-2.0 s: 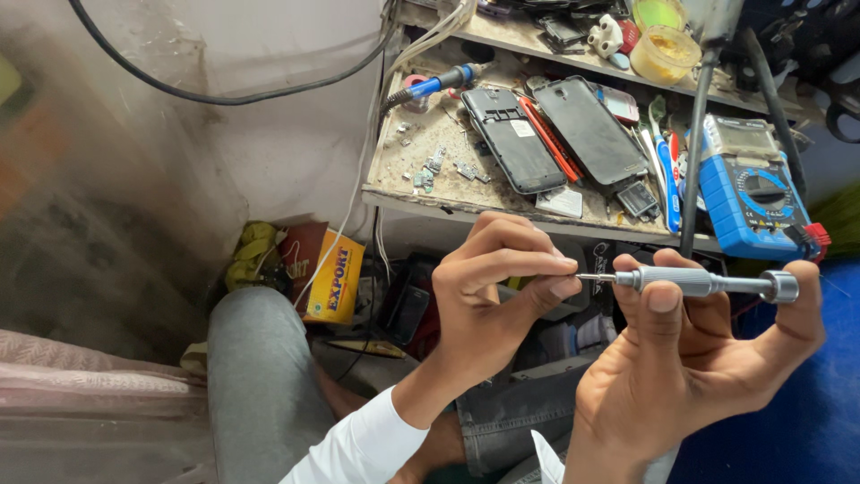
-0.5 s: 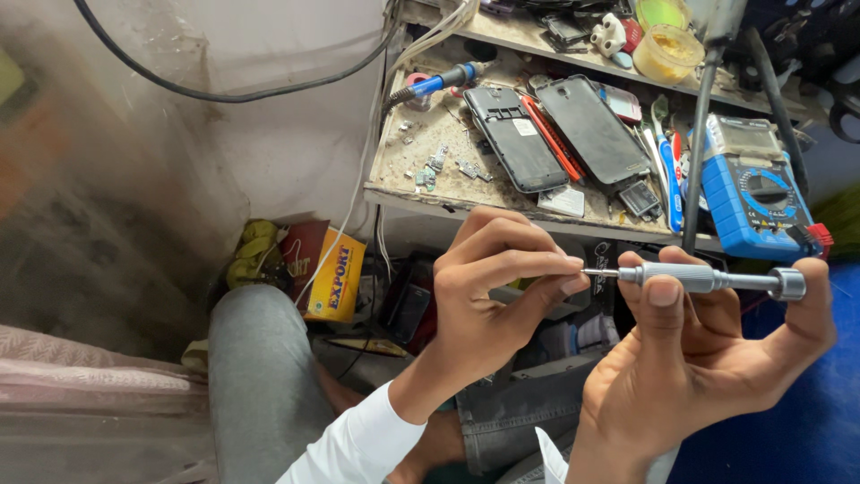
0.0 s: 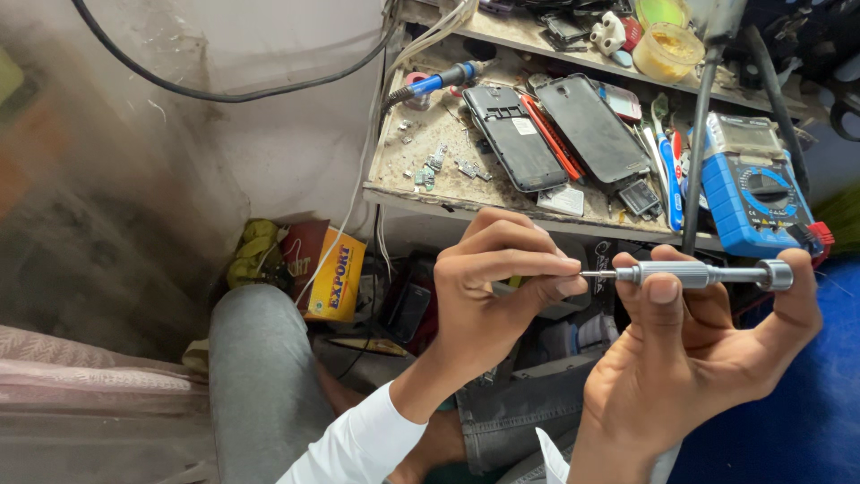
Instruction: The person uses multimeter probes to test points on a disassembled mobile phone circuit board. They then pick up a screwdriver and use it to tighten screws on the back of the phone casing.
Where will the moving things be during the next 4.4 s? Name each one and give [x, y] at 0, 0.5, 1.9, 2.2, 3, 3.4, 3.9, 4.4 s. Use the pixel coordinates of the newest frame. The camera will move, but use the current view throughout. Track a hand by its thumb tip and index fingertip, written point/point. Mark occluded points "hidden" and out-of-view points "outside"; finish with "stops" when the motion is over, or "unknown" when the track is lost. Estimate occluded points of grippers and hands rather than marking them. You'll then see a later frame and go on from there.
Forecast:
silver precision screwdriver: [687, 274] [686, 276] [629, 145] [653, 149] [621, 147] [627, 145] [641, 149] [702, 168]
left hand: [584, 288]/[574, 266] [591, 291]/[578, 267] [542, 222]/[527, 162] [513, 197]/[526, 173] [512, 181]/[532, 166] [509, 186]/[528, 179] [536, 154]/[507, 135] [541, 166]/[529, 131]
right hand: [663, 264]/[785, 257] [664, 266]/[778, 258] [607, 144]/[700, 115] [625, 146]/[721, 122] [598, 148]/[679, 122] [612, 146]/[687, 124] [633, 142]/[703, 121] [700, 172]/[761, 146]

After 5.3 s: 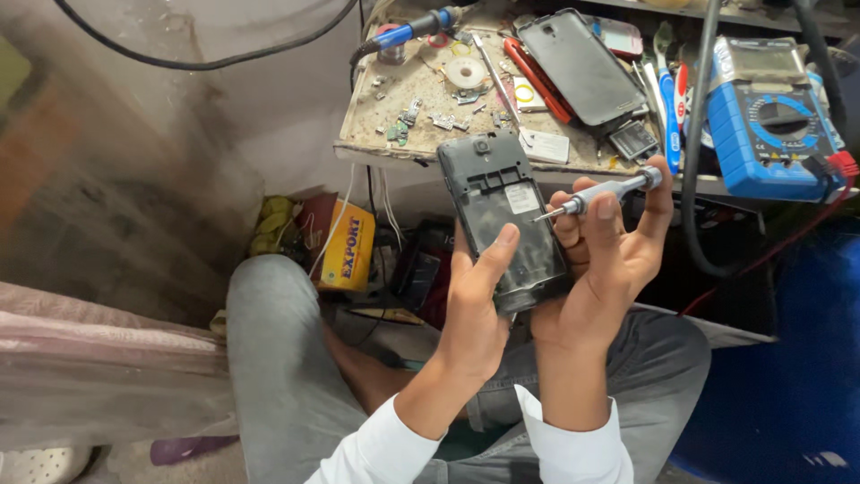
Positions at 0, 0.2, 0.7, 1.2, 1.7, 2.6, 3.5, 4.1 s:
silver precision screwdriver: [599, 195] [599, 197] [603, 212] [509, 232] [504, 235] [501, 238] [471, 263] [497, 252]
black phone with open battery compartment: [504, 219] [489, 218] [425, 191] [389, 193] [385, 188] [386, 185] [400, 196] [415, 194]
left hand: [505, 229]/[506, 198] [467, 212]/[517, 194] [348, 202]/[454, 177] [320, 205]/[418, 178] [325, 204]/[421, 180] [329, 202]/[430, 184] [348, 206]/[443, 200] [411, 202]/[469, 198]
right hand: [604, 199]/[657, 163] [602, 203]/[662, 162] [589, 219]/[680, 170] [472, 235]/[586, 181] [472, 245]/[587, 188] [466, 247]/[585, 192] [447, 271]/[508, 233] [446, 258]/[530, 212]

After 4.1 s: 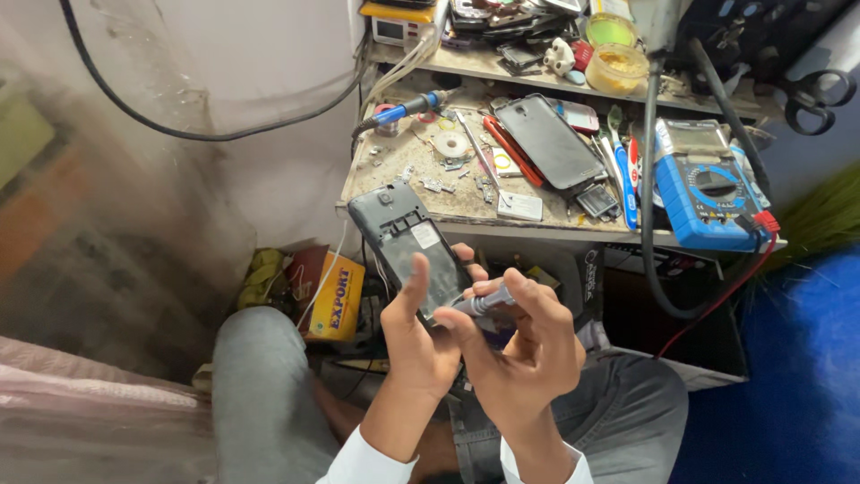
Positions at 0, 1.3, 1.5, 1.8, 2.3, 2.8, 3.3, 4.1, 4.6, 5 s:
silver precision screwdriver: [486, 302] [458, 306] [466, 302] [465, 310] [462, 306] [444, 308] [471, 303] [363, 301] [424, 312] [418, 323]
black phone with open battery compartment: [411, 251] [399, 241] [401, 240] [404, 244] [408, 247] [414, 248] [432, 262] [358, 231] [410, 254] [417, 259]
left hand: [408, 259]/[459, 255] [354, 254]/[431, 238] [354, 252]/[434, 240] [352, 259]/[447, 250] [356, 260]/[435, 243] [369, 252]/[434, 241] [397, 272]/[477, 257] [309, 218]/[376, 238] [363, 256]/[432, 250] [372, 258]/[435, 251]
right hand: [441, 309]/[512, 268] [456, 318]/[498, 284] [447, 310]/[505, 281] [446, 316]/[502, 285] [449, 316]/[502, 281] [435, 310]/[462, 286] [476, 313]/[489, 274] [358, 305]/[400, 283] [431, 315]/[450, 282] [422, 329]/[433, 306]

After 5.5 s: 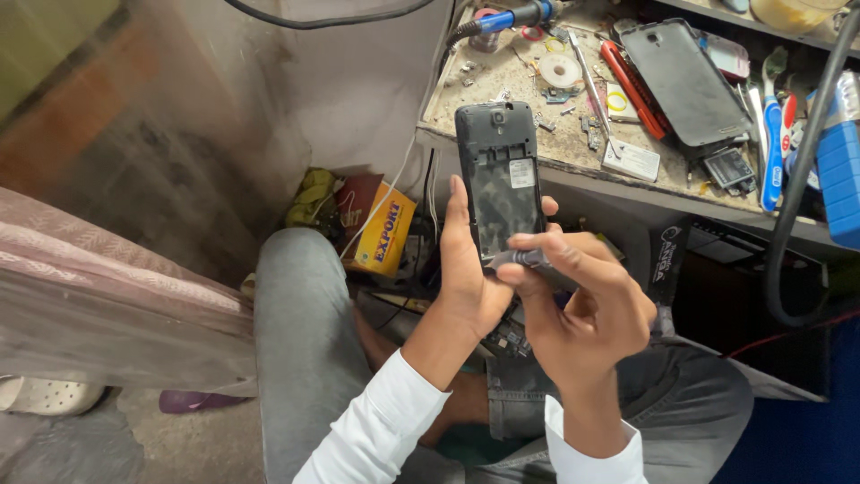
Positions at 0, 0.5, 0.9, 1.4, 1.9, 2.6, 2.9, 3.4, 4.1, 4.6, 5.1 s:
silver precision screwdriver: [520, 258] [533, 260] [527, 268] [519, 270] [514, 269] [507, 266] [504, 268] [520, 263] [500, 261] [502, 267] [505, 268]
left hand: [446, 179]/[525, 183] [448, 177]/[528, 182] [452, 182]/[533, 186] [446, 185]/[535, 200] [443, 185]/[535, 201] [439, 183]/[536, 205] [438, 181]/[533, 200] [437, 180]/[529, 197] [433, 175]/[526, 191] [435, 175]/[527, 196] [434, 179]/[504, 181]
right hand: [506, 258]/[554, 238] [508, 260]/[567, 240] [506, 274]/[556, 249] [506, 279]/[540, 256] [489, 283]/[524, 265] [488, 291]/[518, 264] [491, 279]/[522, 259] [474, 285]/[519, 251] [459, 285]/[490, 254] [476, 290]/[503, 266] [490, 283]/[531, 259]

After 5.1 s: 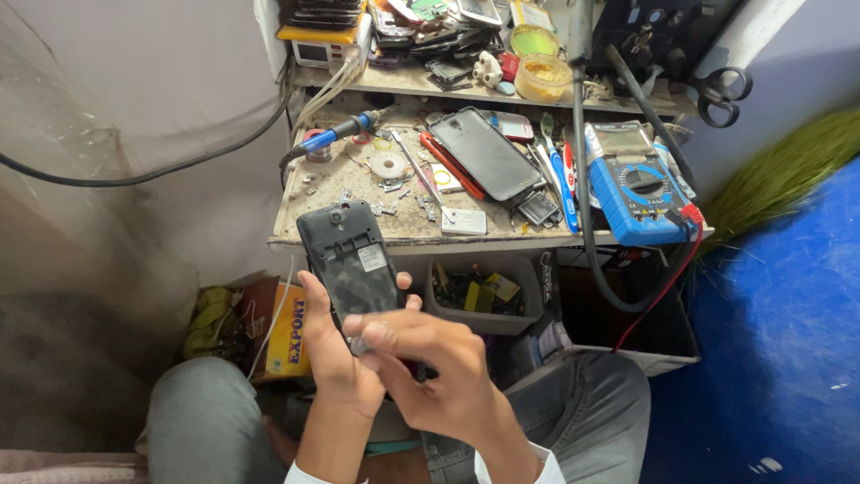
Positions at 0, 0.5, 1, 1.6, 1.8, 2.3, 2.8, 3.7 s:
left hand: [298, 276]/[367, 258] [297, 276]/[390, 272] [293, 278]/[382, 269] [291, 276]/[376, 264] [291, 278]/[379, 269] stops
right hand: [355, 361]/[374, 333] [338, 365]/[349, 342] [347, 366]/[354, 338] [350, 354]/[356, 325] [352, 372]/[353, 337] [337, 370]/[345, 336] [345, 361]/[359, 332] [346, 364]/[365, 330]

